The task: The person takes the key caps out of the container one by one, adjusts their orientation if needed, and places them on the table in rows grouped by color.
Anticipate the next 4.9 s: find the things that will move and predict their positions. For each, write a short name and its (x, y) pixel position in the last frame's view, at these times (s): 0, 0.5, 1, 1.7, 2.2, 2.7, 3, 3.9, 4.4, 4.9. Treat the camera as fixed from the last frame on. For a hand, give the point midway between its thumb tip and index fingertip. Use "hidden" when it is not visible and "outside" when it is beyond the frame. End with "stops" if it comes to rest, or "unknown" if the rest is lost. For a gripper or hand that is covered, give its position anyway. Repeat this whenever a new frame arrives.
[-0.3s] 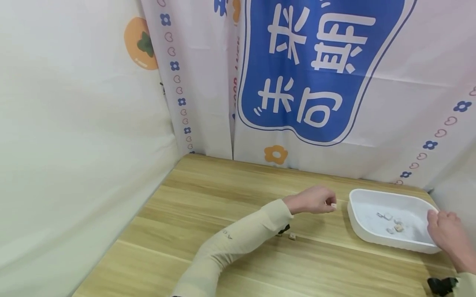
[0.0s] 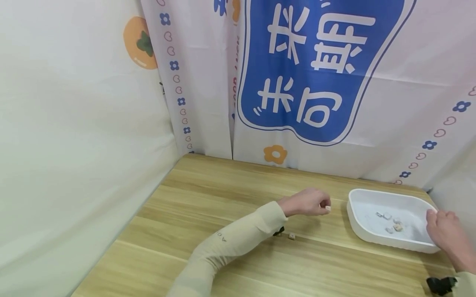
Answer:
beige key cap: (328, 208) (323, 214) (319, 221) (314, 234) (308, 238) (306, 237) (306, 238) (305, 240) (305, 240) hidden
left hand: (322, 210) (317, 217) (312, 223) (306, 236) (300, 239) (298, 239) (301, 238) (324, 225) (345, 221) (363, 223)

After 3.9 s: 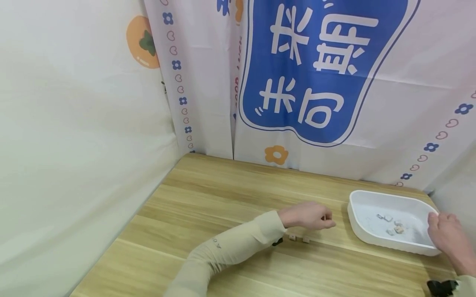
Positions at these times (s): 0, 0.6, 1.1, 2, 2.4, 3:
left hand: (325, 226) (346, 222) (364, 224) (388, 224) (397, 223) (397, 224)

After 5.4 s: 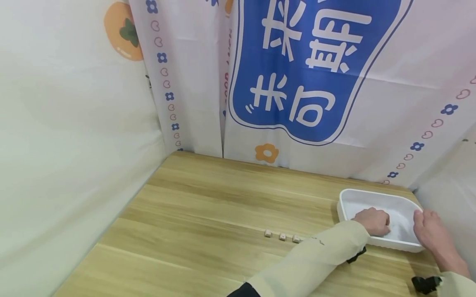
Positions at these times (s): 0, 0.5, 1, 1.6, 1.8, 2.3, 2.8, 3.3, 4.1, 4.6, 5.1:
beige key cap: hidden hidden hidden hidden hidden (380, 209) (371, 210) (365, 213) (350, 216) (340, 219) (333, 226)

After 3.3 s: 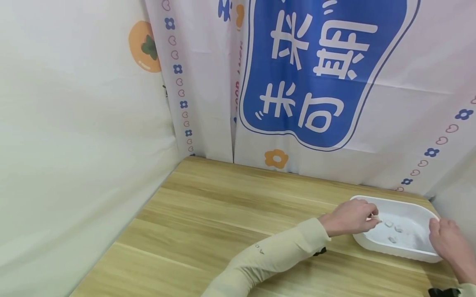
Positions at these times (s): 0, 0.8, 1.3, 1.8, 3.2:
beige key cap: (376, 218) (360, 221) (349, 224) (342, 230) (325, 244)
left hand: (370, 219) (355, 222) (344, 226) (335, 232) (318, 244)

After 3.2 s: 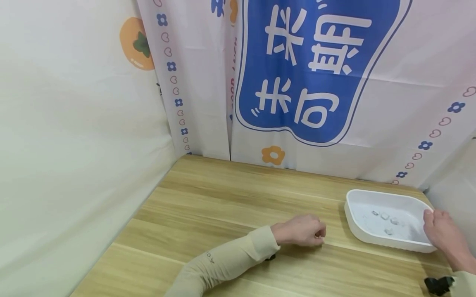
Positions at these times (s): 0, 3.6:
left hand: (315, 239) (377, 224)

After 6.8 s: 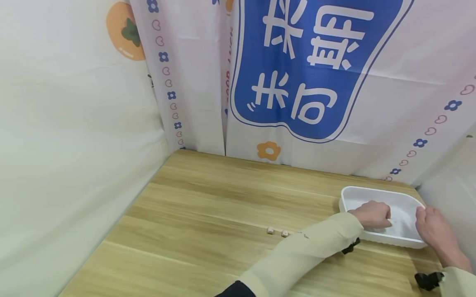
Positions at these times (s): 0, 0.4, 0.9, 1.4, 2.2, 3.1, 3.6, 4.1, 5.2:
white key cap: (390, 221) (392, 216) (389, 215) (382, 214) (364, 215) (344, 217) (332, 220) (318, 220) (285, 235)
left hand: (382, 223) (385, 218) (383, 216) (373, 217) (355, 217) (336, 218) (324, 221) (310, 222) (275, 235)

